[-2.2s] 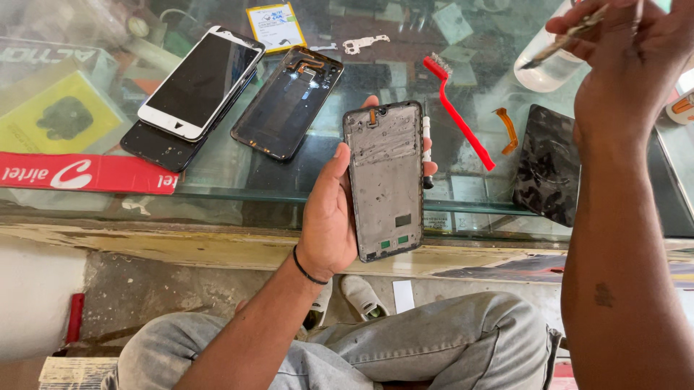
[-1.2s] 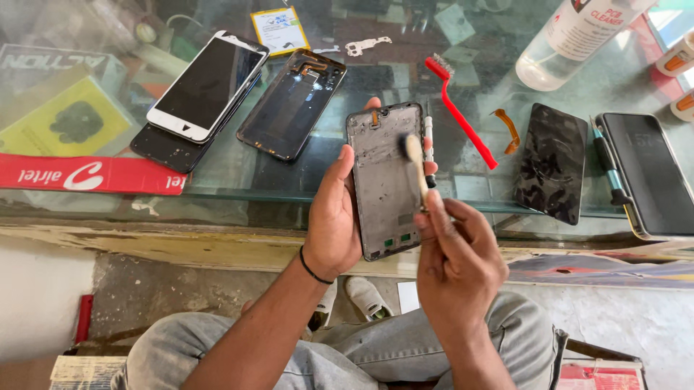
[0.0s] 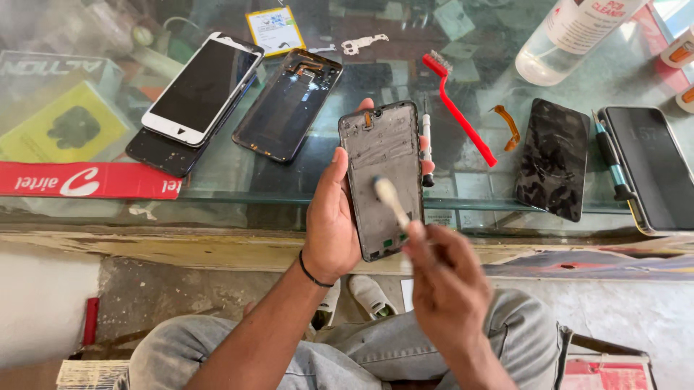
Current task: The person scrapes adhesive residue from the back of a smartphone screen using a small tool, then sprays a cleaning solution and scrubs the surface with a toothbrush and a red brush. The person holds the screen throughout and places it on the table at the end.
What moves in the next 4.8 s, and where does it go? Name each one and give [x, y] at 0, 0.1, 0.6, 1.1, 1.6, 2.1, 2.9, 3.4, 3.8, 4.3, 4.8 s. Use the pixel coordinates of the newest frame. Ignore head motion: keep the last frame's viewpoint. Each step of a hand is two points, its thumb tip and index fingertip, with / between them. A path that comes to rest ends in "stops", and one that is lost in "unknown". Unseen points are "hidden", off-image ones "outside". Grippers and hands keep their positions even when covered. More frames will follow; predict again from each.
white toothbrush: [406, 223] [430, 206] [381, 193] [382, 205] [381, 185] [371, 194] [385, 187] [380, 198] [381, 188] [382, 191] [378, 182]
left hand: [335, 146]/[372, 103] [336, 148]/[373, 102] [337, 146]/[373, 107] [341, 145]/[381, 103] [337, 147]/[383, 108] [332, 145]/[374, 109] [338, 148]/[379, 114] [335, 146]/[376, 110] [334, 148]/[377, 112] [334, 149]/[380, 110] [339, 146]/[389, 114]
right hand: [412, 241]/[413, 217] [414, 241]/[417, 218] [414, 220]/[408, 189] [395, 224]/[388, 195] [389, 224]/[387, 198] [377, 234]/[378, 206] [384, 222]/[388, 195] [396, 221]/[396, 194] [396, 207]/[399, 180] [401, 208]/[406, 182] [397, 212]/[393, 187]

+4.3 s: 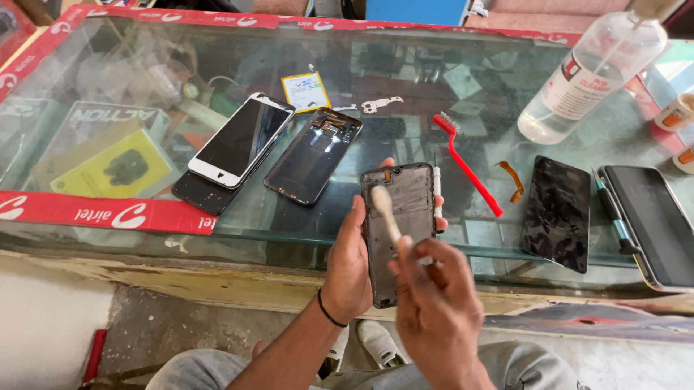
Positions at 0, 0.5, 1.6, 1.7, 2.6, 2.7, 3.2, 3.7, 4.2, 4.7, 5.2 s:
gray smartphone frame: [400, 229] [404, 227] [400, 224] [402, 229] [382, 207] [382, 211] [378, 212] [380, 213] [378, 212] [380, 212] [383, 216]
white toothbrush: [396, 235] [392, 226] [392, 242] [410, 238] [378, 273] [425, 250] [402, 278] [386, 316] [417, 305] [427, 292] [425, 227]
left hand: [352, 194]/[395, 160] [357, 192]/[403, 165] [355, 189]/[392, 154] [356, 190]/[394, 155] [328, 157]/[376, 139] [326, 160]/[375, 143] [322, 161]/[371, 146] [322, 162]/[369, 146] [321, 162]/[369, 147] [325, 161]/[375, 147] [332, 162]/[381, 150]
right hand: [413, 252]/[419, 227] [410, 256]/[406, 231] [412, 261]/[414, 235] [408, 264]/[409, 238] [401, 282]/[403, 270] [403, 285]/[404, 268] [413, 295]/[417, 276] [410, 319]/[413, 314] [414, 322]/[421, 306] [420, 314]/[423, 297] [430, 258]/[433, 238]

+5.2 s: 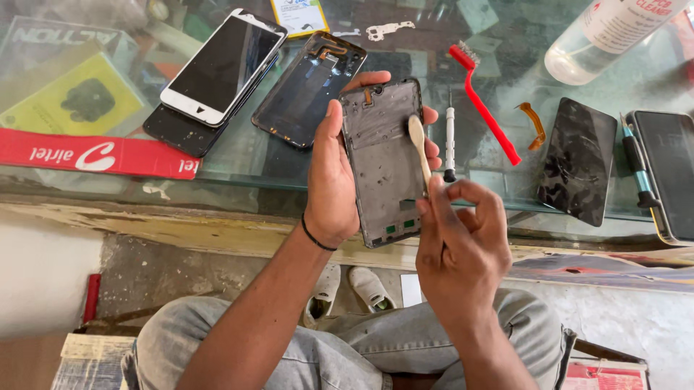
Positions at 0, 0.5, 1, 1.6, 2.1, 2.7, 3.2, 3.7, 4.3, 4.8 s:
gray smartphone frame: [385, 163] [386, 163] [384, 167] [388, 165] [391, 160] [390, 170] stops
white toothbrush: [427, 175] [418, 203] [422, 153] [372, 173] [369, 160] [376, 225] [414, 171] [407, 159] [440, 148] [424, 183]
left hand: [329, 99]/[386, 86] [333, 101]/[393, 87] [336, 106]/[394, 87] [329, 107]/[394, 87] [326, 105]/[397, 82] [331, 107]/[394, 90] [336, 104]/[402, 89] [338, 108]/[399, 94] [338, 111]/[397, 94] [335, 109]/[392, 90]
right hand: [430, 209]/[436, 188] [419, 207]/[423, 179] [412, 198]/[412, 167] [401, 199]/[392, 171] [379, 205]/[379, 176] [379, 240]/[381, 212] [405, 220]/[403, 192] [405, 186]/[406, 159] [404, 193]/[405, 169] [410, 215]/[412, 194]

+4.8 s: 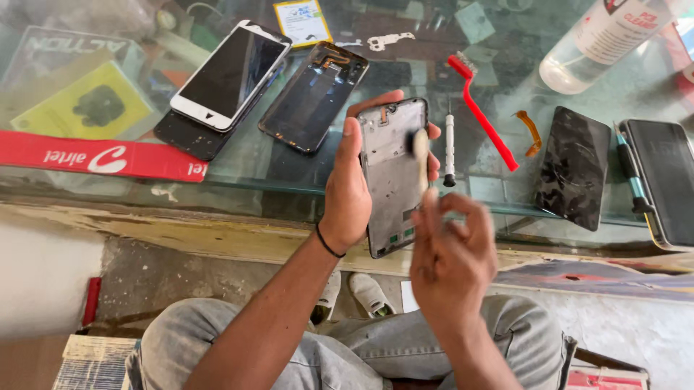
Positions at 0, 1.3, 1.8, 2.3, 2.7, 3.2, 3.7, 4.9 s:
white toothbrush: [424, 188] [406, 207] [379, 209] [394, 203] [418, 204] [377, 218] [387, 218] [413, 204]
left hand: [338, 116]/[393, 99] [338, 121]/[388, 102] [332, 119]/[386, 104] [335, 124]/[386, 104] [352, 100]/[406, 93] [351, 102]/[404, 103] [359, 103]/[411, 103] [357, 103]/[411, 102]
right hand: [410, 220]/[412, 199] [404, 228]/[407, 202] [398, 231]/[397, 207] [398, 222]/[397, 192] [406, 233]/[414, 212] [381, 238]/[383, 207] [389, 244]/[391, 212] [400, 234]/[407, 207]

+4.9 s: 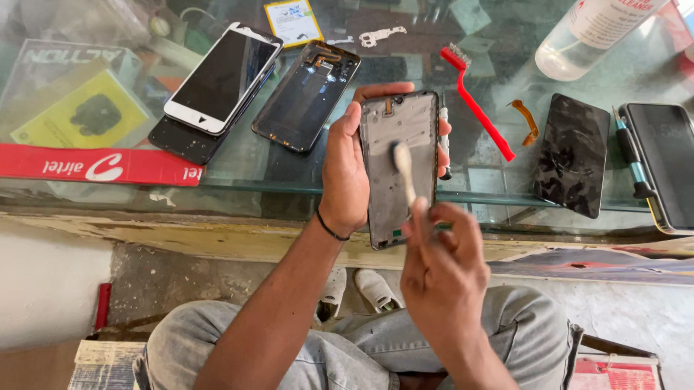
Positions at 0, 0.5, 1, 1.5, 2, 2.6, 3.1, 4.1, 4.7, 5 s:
white toothbrush: [412, 199] [386, 242] [399, 257] [446, 251] [427, 247] [403, 175] [504, 180] [465, 138] stops
red brush: [477, 106] [477, 106] [477, 106] [477, 106] [477, 106] [477, 106] [477, 106] [561, 68] [391, 212] [447, 179]
left hand: [351, 100]/[405, 97] [342, 100]/[396, 92] [337, 98]/[392, 89] [336, 95]/[391, 86] [341, 97]/[396, 91] [348, 105]/[401, 103] [338, 101]/[393, 92] [348, 103]/[404, 98] stops
right hand: [400, 230]/[405, 202] [411, 256]/[410, 237] [411, 274]/[413, 253] [423, 281]/[430, 265] [428, 266]/[436, 247] [413, 198]/[415, 165] [487, 203]/[502, 187] [540, 116]/[538, 75] [425, 242]/[420, 202] [436, 239]/[437, 200]

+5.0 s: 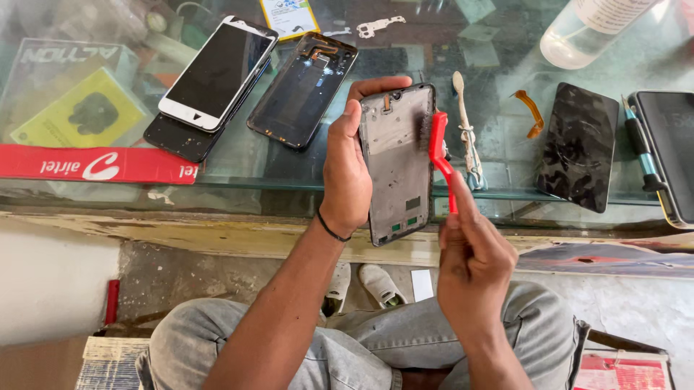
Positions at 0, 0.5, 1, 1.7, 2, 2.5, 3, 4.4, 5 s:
red brush: [448, 173] [443, 136] [435, 201] [434, 192] [436, 167] [431, 200] [438, 165] [405, 152] [392, 202]
left hand: [346, 100]/[400, 92] [344, 98]/[398, 91] [338, 101]/[397, 87] [343, 105]/[393, 92] [346, 103]/[392, 93] [342, 109]/[394, 96] [347, 106]/[395, 98] [342, 103]/[400, 94] [330, 95]/[405, 87]
right hand: [438, 234]/[438, 195] [450, 210]/[444, 152] [447, 245]/[441, 182] [443, 246]/[444, 176] [447, 245]/[445, 178] [443, 250]/[440, 183] [448, 259]/[444, 178] [414, 213]/[411, 169] [412, 248]/[401, 191]

